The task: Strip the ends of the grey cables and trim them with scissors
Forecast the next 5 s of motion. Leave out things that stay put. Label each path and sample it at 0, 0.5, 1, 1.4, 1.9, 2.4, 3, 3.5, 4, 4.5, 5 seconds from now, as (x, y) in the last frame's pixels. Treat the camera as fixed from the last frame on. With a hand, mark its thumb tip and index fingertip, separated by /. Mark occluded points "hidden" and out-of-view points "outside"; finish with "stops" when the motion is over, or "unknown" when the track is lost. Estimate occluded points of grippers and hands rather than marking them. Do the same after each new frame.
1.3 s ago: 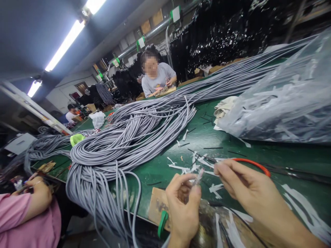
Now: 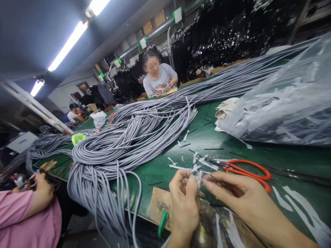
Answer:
grey cable: (197, 180) (199, 183) (200, 186) (200, 183) (204, 186) (220, 204) (210, 192) (205, 193) (198, 182) (199, 182) (203, 184)
left hand: (194, 173)/(194, 180) (197, 171)/(196, 179) (194, 181)/(193, 173) (195, 185)/(202, 180) (207, 189)/(207, 183) (220, 202)/(233, 216) (204, 191)/(211, 193) (209, 189)/(220, 198) (193, 180)/(203, 185) (197, 179)/(206, 185) (200, 183)/(211, 191)
right hand: (199, 182)/(196, 184) (202, 181)/(194, 168) (199, 180)/(192, 166) (200, 172)/(198, 168) (207, 178)/(207, 184) (194, 181)/(212, 195) (206, 176)/(218, 194) (199, 175)/(228, 195) (212, 181)/(203, 188) (207, 177)/(210, 196) (224, 179)/(208, 180)

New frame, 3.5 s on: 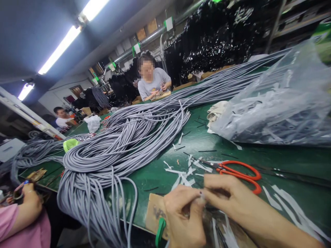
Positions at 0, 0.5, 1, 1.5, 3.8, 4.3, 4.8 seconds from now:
red-handled scissors: (232, 172) (232, 172) (232, 172) (232, 172) (225, 170) (215, 193) (220, 200)
grey cable: (200, 198) (192, 187) (194, 186) (197, 189) (195, 191) (183, 192) (191, 198)
left hand: (204, 194)/(214, 203) (188, 186)/(197, 189) (191, 184)/(201, 189) (195, 188)/(206, 195) (187, 190)/(201, 194) (181, 197)/(194, 211) (192, 202)/(212, 215)
right hand: (193, 180)/(221, 200) (206, 185)/(198, 193) (200, 182)/(204, 201) (216, 183)/(202, 185) (239, 174)/(222, 168) (209, 189)/(214, 186) (210, 197)/(224, 203)

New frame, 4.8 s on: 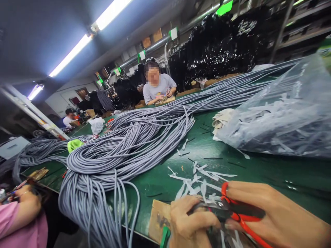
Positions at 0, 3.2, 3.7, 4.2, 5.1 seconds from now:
red-handled scissors: (232, 210) (236, 207) hidden hidden (231, 176)
grey cable: (199, 207) (196, 202) (187, 229) hidden hidden
left hand: (200, 210)/(221, 227) (195, 195)/(182, 190) (184, 229)/(189, 228) unknown
right hand: (219, 207)/(235, 214) (212, 201)/(231, 212) unknown

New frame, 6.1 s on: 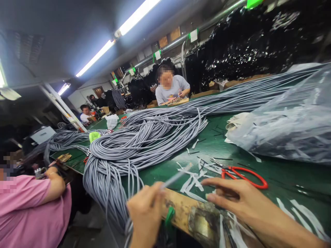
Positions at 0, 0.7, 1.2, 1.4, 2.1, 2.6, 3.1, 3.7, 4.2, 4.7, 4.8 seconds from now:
grey cable: (140, 146) (209, 187) (205, 184) (204, 183) (207, 185) (207, 185) (203, 184) (200, 187) (202, 194) (204, 186) (205, 186)
thin metal blade: hidden hidden hidden hidden (226, 180) (227, 190) hidden hidden hidden hidden hidden
right hand: (203, 191)/(202, 191) (210, 177)/(207, 182) (209, 184)/(212, 200) (209, 185)/(210, 198) (214, 178)/(212, 183) (211, 180)/(216, 199) unknown

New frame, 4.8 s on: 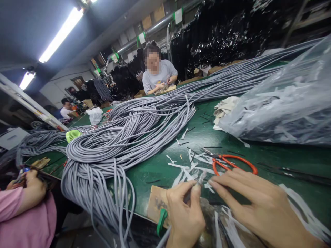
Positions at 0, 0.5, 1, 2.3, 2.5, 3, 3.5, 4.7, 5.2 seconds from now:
grey cable: (198, 183) (198, 181) (201, 182) (194, 181) (191, 181) (197, 192) (189, 181) (206, 187) (201, 184)
thin metal blade: hidden (219, 186) (232, 179) hidden hidden hidden (225, 195) (235, 184) hidden
left hand: (194, 185)/(200, 185) (192, 183)/(201, 185) (202, 183)/(205, 188) (199, 186)/(197, 186) (196, 188)/(197, 194) (202, 180)/(200, 188) (196, 186)/(199, 175) (204, 187)/(215, 187) (200, 184)/(209, 183)
right hand: (215, 178)/(212, 183) (203, 187)/(203, 184) (212, 175)/(210, 179) (210, 177)/(204, 177) (208, 179)/(202, 177) (203, 192)/(188, 186) (203, 181)/(202, 189) (213, 180)/(221, 194) (223, 197)/(205, 187)

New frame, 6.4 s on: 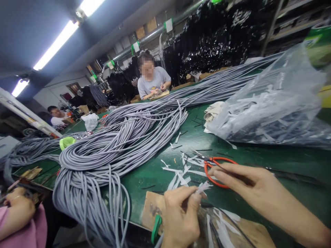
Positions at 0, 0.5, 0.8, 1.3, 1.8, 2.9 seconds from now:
grey cable: (199, 191) (197, 190) (196, 188) (195, 188) (187, 183) (193, 186)
thin metal blade: (228, 172) (215, 174) (217, 179) (221, 186) (206, 179) hidden
left hand: (195, 191)/(206, 198) (191, 189)/(203, 198) (193, 187)/(200, 192) (193, 191)/(194, 189) (185, 182)/(196, 197) (189, 185)/(201, 204)
right hand: (210, 174)/(209, 180) (217, 178)/(202, 181) (223, 191)/(201, 181) (201, 178)/(195, 178) (206, 182)/(198, 187) (216, 193)/(200, 191)

